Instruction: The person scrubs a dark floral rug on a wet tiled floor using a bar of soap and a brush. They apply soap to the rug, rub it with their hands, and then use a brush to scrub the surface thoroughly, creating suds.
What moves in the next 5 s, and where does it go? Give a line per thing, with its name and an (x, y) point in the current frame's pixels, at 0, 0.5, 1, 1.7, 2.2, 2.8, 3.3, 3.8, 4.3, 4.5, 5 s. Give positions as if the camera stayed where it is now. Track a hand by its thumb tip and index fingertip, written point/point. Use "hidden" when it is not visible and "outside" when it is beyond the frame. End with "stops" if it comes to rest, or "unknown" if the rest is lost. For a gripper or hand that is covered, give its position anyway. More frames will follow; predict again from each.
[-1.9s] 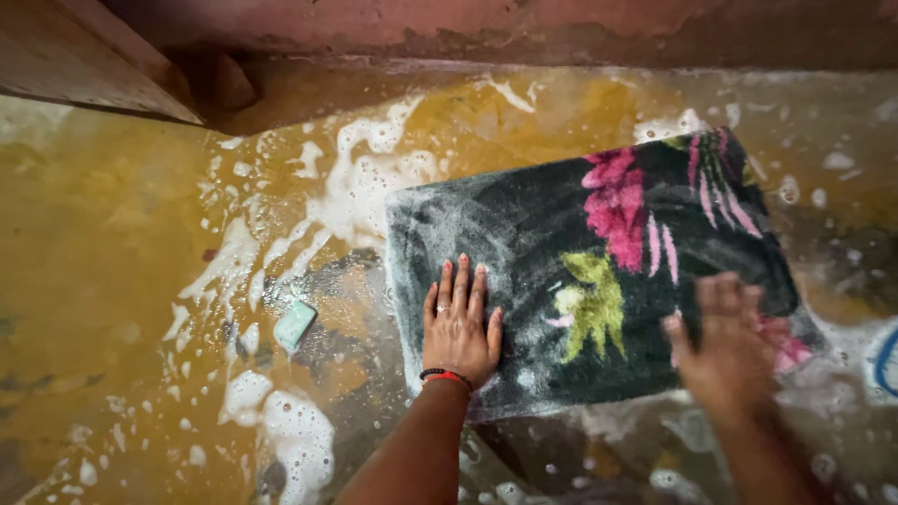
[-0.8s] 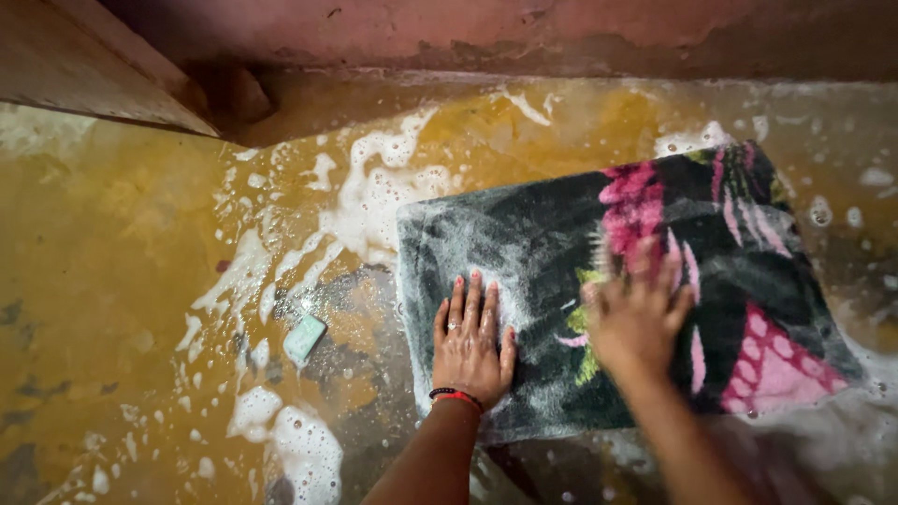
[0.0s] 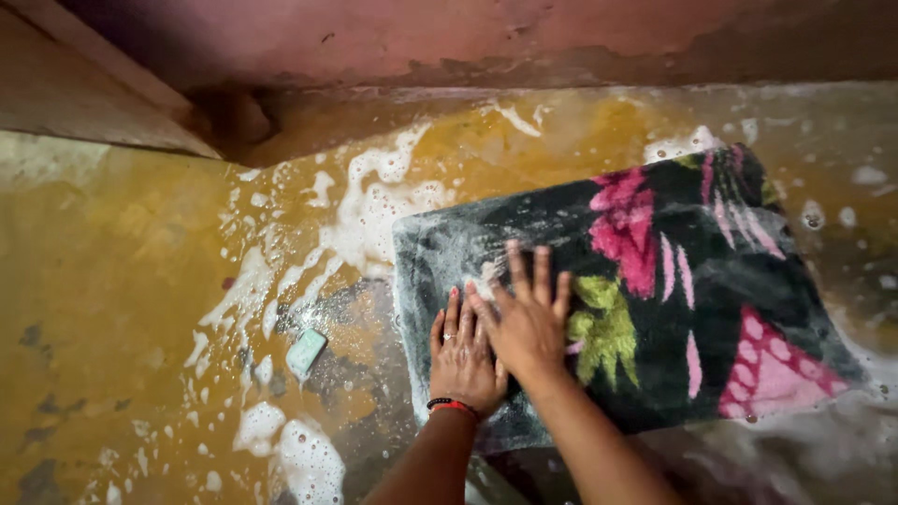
left hand: (500, 355)/(476, 300) (500, 337)/(482, 288) (498, 334)/(481, 285) (497, 335)/(479, 287) (495, 337)/(478, 289) (490, 341)/(473, 293) (491, 330)/(470, 289) (508, 261)/(482, 211) (490, 305)/(486, 266) (428, 217)/(398, 183) (557, 417)/(580, 374)
right hand: (490, 295)/(501, 277) (690, 213)/(710, 187) (497, 251)/(499, 215) (699, 201)/(749, 172) (744, 350)/(837, 366) (600, 310)/(627, 268) (628, 300)/(661, 267) (632, 308)/(666, 274) stops

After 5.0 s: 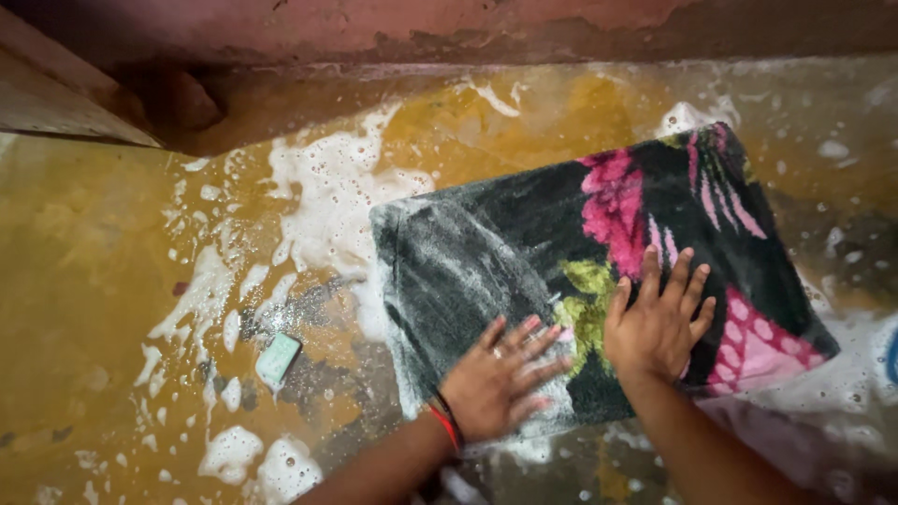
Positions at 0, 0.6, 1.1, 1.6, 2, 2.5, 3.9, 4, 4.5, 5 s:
left hand: (551, 403)/(571, 358) (551, 291)/(520, 238) (543, 321)/(565, 273) (603, 327)/(582, 272) (446, 276)/(423, 235) (595, 389)/(569, 325) (540, 343)/(517, 290) (534, 342)/(517, 291) (523, 342)/(511, 293) (524, 344)/(511, 295)
right hand: (622, 285)/(654, 249) (624, 285)/(657, 248) (626, 285)/(659, 249) (628, 283)/(662, 248) (631, 284)/(664, 247) (628, 284)/(661, 247) (623, 286)/(660, 250) (579, 318)/(620, 281) (741, 331)/(752, 277) (547, 349)/(558, 297)

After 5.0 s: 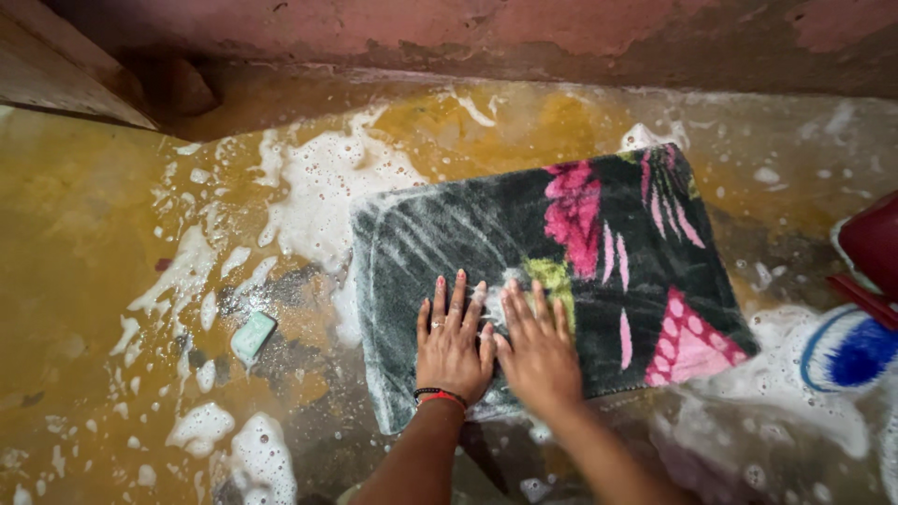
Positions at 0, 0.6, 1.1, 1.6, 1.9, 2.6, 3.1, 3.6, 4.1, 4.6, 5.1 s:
dark floral rug: (544, 288) (544, 288) (544, 288) (540, 285) (546, 285) (516, 289) (491, 291) (543, 286) (491, 293) (548, 286) (541, 279)
right hand: (508, 335)/(521, 288) (558, 259)/(593, 226) (666, 268)/(696, 239) (549, 299)/(548, 296) (490, 326)/(494, 318) (562, 292)/(576, 293) (523, 284)/(537, 295) (719, 286)/(722, 308) (507, 300)/(517, 302) (725, 307)/(749, 322) (504, 311)/(505, 266)

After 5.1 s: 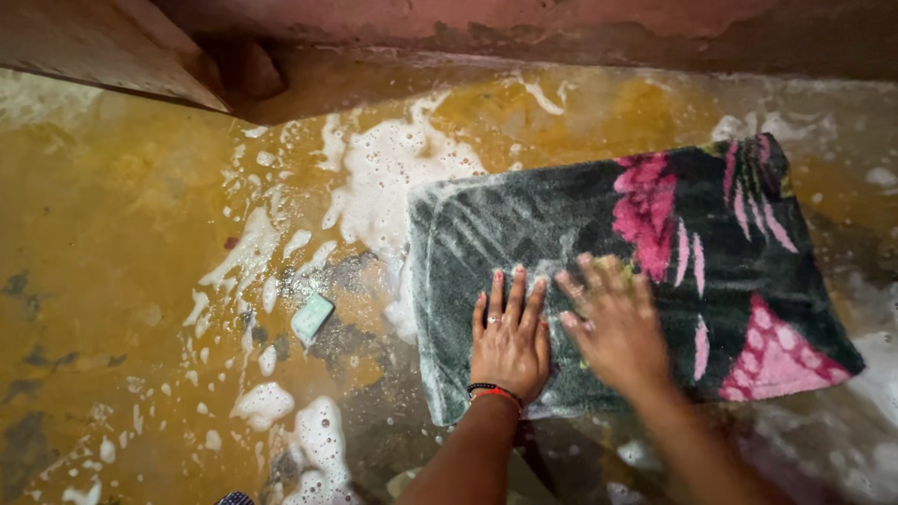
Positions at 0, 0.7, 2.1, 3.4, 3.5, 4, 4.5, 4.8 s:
left hand: (540, 325)/(537, 280) (543, 332)/(534, 283) (540, 326)/(536, 280) (551, 228)/(509, 191) (620, 298)/(588, 243) (458, 243)/(445, 203) (600, 359)/(600, 302) (472, 200)/(442, 163)
right hand: (568, 312)/(573, 264) (544, 277)/(548, 249) (726, 230)/(779, 208) (657, 309)/(724, 300) (655, 312)/(724, 302) (662, 316)/(730, 306) stops

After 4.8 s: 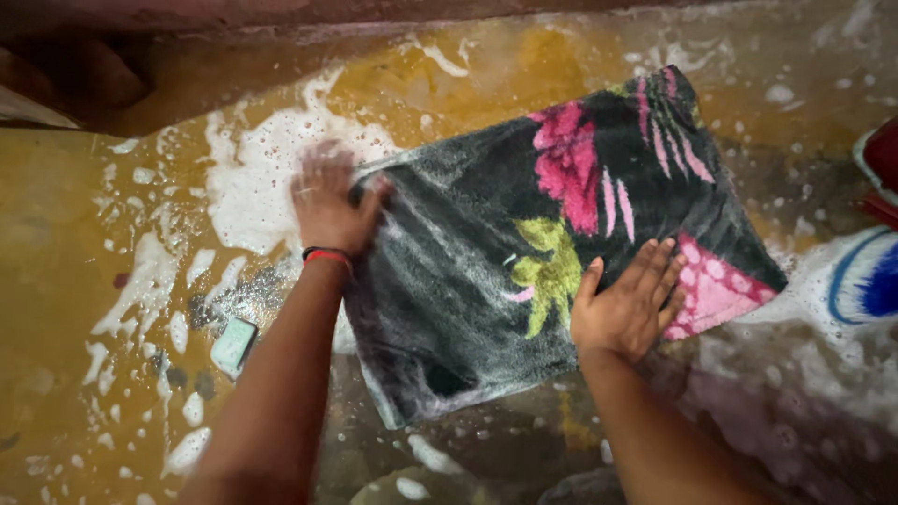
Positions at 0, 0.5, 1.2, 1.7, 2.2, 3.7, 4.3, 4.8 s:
left hand: (384, 180)/(345, 145) (575, 290)/(563, 237) (531, 244)/(497, 194) (445, 233)/(425, 188) (561, 324)/(541, 267) (440, 310)/(397, 272) stops
right hand: (596, 260)/(656, 240) (597, 262)/(657, 242) (598, 264)/(659, 242) (601, 266)/(662, 243) (601, 266)/(663, 243) (598, 266)/(656, 243) (473, 344)/(460, 292) (607, 212)/(656, 179)

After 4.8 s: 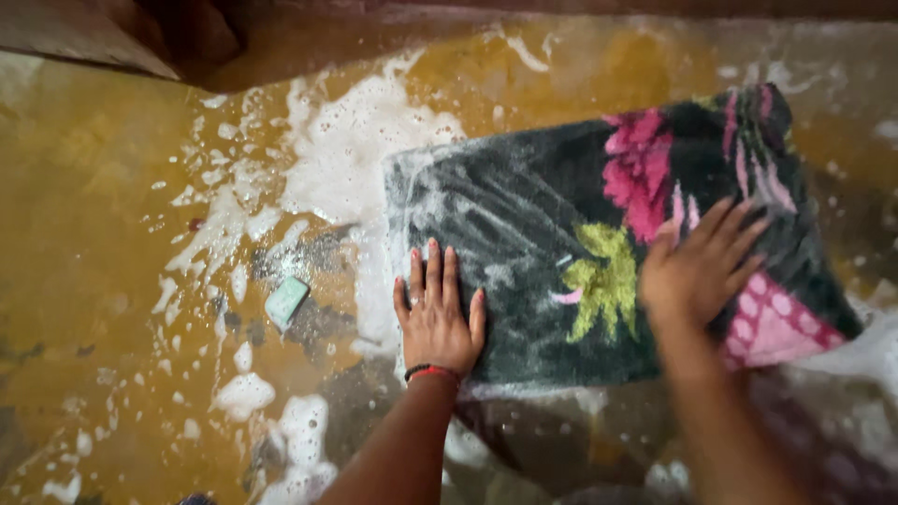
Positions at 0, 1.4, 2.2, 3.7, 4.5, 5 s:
pale green soap bar: (286, 300) (286, 300) hidden hidden hidden (540, 267)
right hand: (666, 224)/(726, 197) (324, 312)/(313, 281) (306, 288)/(297, 275) (724, 182)/(771, 140) (704, 176)/(751, 139) (566, 281)/(556, 232)

